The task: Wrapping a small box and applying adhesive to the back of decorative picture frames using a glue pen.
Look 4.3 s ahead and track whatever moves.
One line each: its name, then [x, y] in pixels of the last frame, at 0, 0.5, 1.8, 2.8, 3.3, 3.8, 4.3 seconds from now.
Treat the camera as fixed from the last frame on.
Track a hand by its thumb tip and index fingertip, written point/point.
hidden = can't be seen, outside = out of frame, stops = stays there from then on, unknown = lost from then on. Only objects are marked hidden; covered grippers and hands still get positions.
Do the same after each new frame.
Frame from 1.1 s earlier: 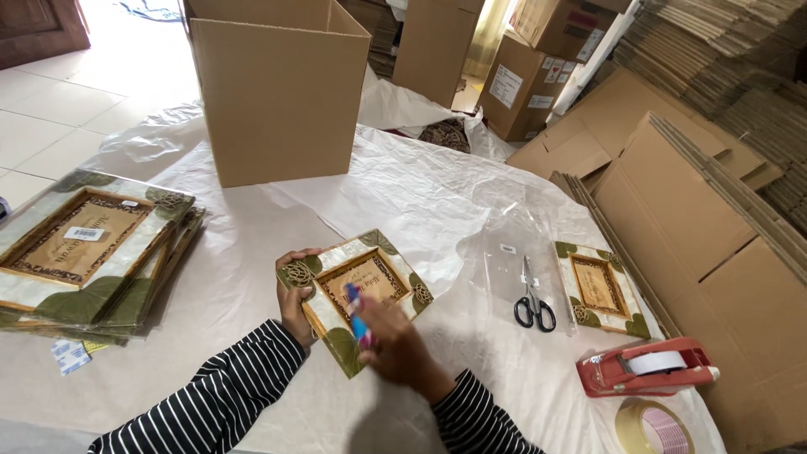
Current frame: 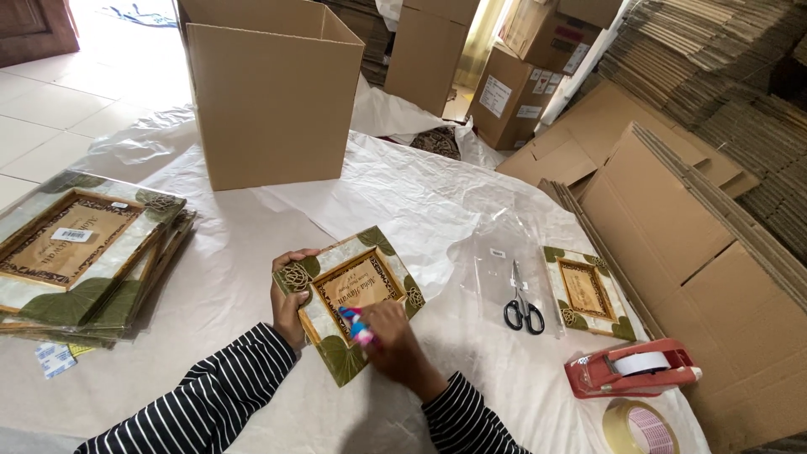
blue and pink glue pen: [357, 328] [372, 311] [384, 307] [392, 302] [390, 305] [367, 326] [379, 324]
right hand: [362, 328]/[360, 331] [382, 314]/[368, 311] [385, 317]/[386, 307] [394, 309]/[396, 304] [386, 314]/[392, 310] [366, 345]/[369, 328] [371, 345]/[377, 329]

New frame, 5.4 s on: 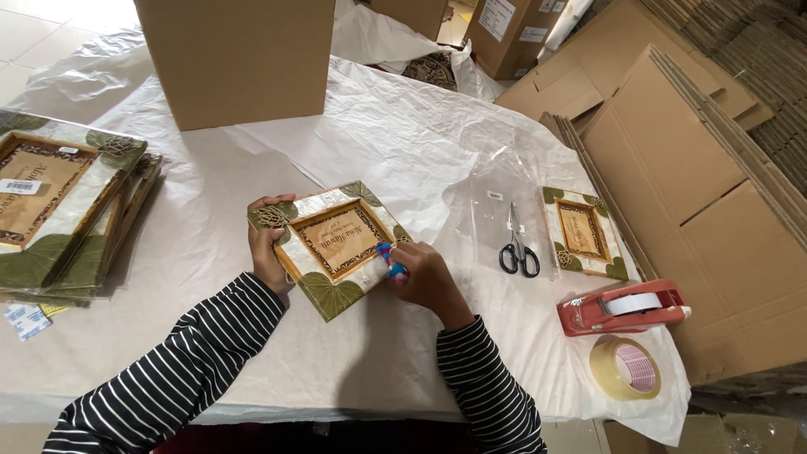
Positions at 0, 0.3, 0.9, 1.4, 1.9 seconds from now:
blue and pink glue pen: [392, 264] [372, 282] [383, 274] [397, 267] [374, 286]
right hand: [385, 274]/[396, 267] [367, 301]/[376, 287] [378, 290]/[385, 279] [398, 278]/[398, 269] [382, 303]/[380, 291]

